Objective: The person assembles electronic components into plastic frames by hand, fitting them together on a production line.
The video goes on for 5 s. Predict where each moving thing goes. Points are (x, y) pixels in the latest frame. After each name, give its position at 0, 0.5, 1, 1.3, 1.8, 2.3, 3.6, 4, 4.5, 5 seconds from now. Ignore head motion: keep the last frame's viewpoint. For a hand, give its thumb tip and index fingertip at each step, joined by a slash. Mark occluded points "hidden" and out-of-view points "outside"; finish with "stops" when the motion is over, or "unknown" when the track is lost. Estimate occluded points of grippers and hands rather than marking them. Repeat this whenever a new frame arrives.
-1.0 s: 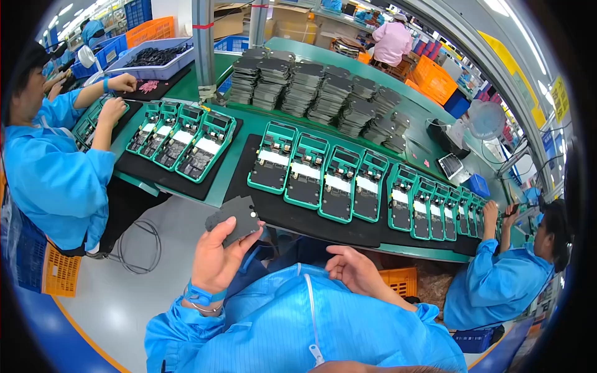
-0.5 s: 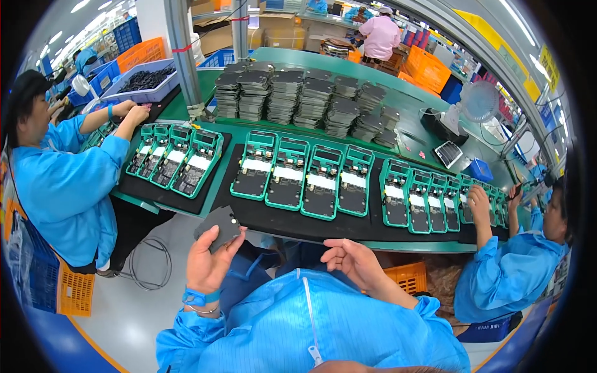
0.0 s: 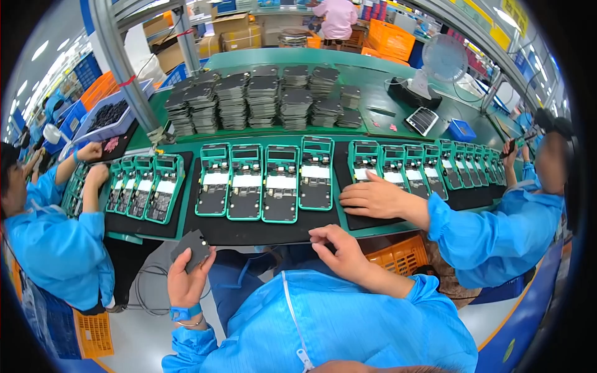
black tray with four green frames: (264, 190) (264, 190) (286, 188) (351, 182) (395, 173) (390, 174) stops
black tray with four green frames: (143, 192) (143, 192) (143, 192) (143, 192) (143, 192) (143, 192) (191, 189) (261, 182) (257, 187) (257, 187)
small stack of dark gray plates: (191, 249) (191, 248) (211, 248) (298, 239) (364, 223) (235, 268) (204, 286) (247, 254) (271, 249) (272, 242)
dark gray cover plate: hidden hidden hidden hidden hidden hidden hidden hidden (282, 238) (308, 198)
left hand: (186, 251)/(195, 240) (187, 251)/(193, 239) (207, 252)/(213, 238) (300, 241)/(306, 229) (366, 223)/(372, 216) (233, 271)/(245, 260) (205, 290)/(211, 276) (243, 258)/(254, 242) (277, 249)/(285, 238) (265, 246)/(281, 230)
right hand: (314, 249)/(311, 235) (315, 243)/(319, 220) (339, 230)/(344, 220) (401, 217)/(406, 209) (438, 214)/(441, 205) (259, 225)/(255, 213) (239, 184)/(246, 185) (327, 189)/(332, 182) (294, 263)/(283, 237) (314, 215)/(304, 199)

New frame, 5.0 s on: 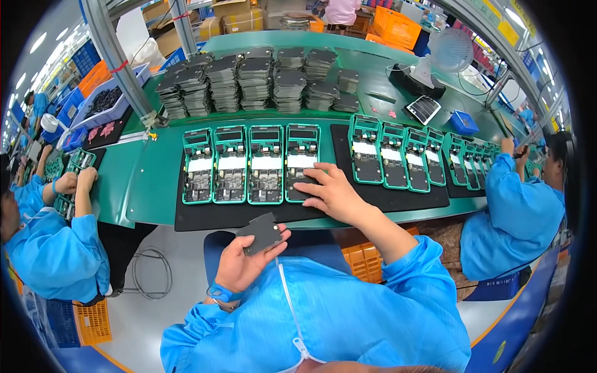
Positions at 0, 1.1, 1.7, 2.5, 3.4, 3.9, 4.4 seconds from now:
small stack of dark gray plates: (260, 233) (244, 236) (237, 235) (236, 241) (214, 247) (199, 242) (189, 239)
dark gray cover plate: hidden (268, 182) (261, 189) hidden (253, 188) stops
dark gray cover plate: hidden hidden hidden (240, 184) (226, 188) hidden hidden
dark gray cover plate: hidden hidden hidden hidden (216, 239) (205, 185) (203, 188)
left hand: (252, 238)/(272, 220) (239, 237)/(257, 223) (234, 243)/(248, 224) (228, 243)/(248, 228) (210, 245)/(223, 232) (192, 242)/(205, 228) (182, 240)/(190, 226)
right hand: (308, 204)/(298, 186) (282, 199)/(272, 182) (277, 208)/(266, 193) (252, 200)/(243, 185) (235, 253)/(216, 233) (220, 198)/(208, 185) (215, 205)/(203, 190)

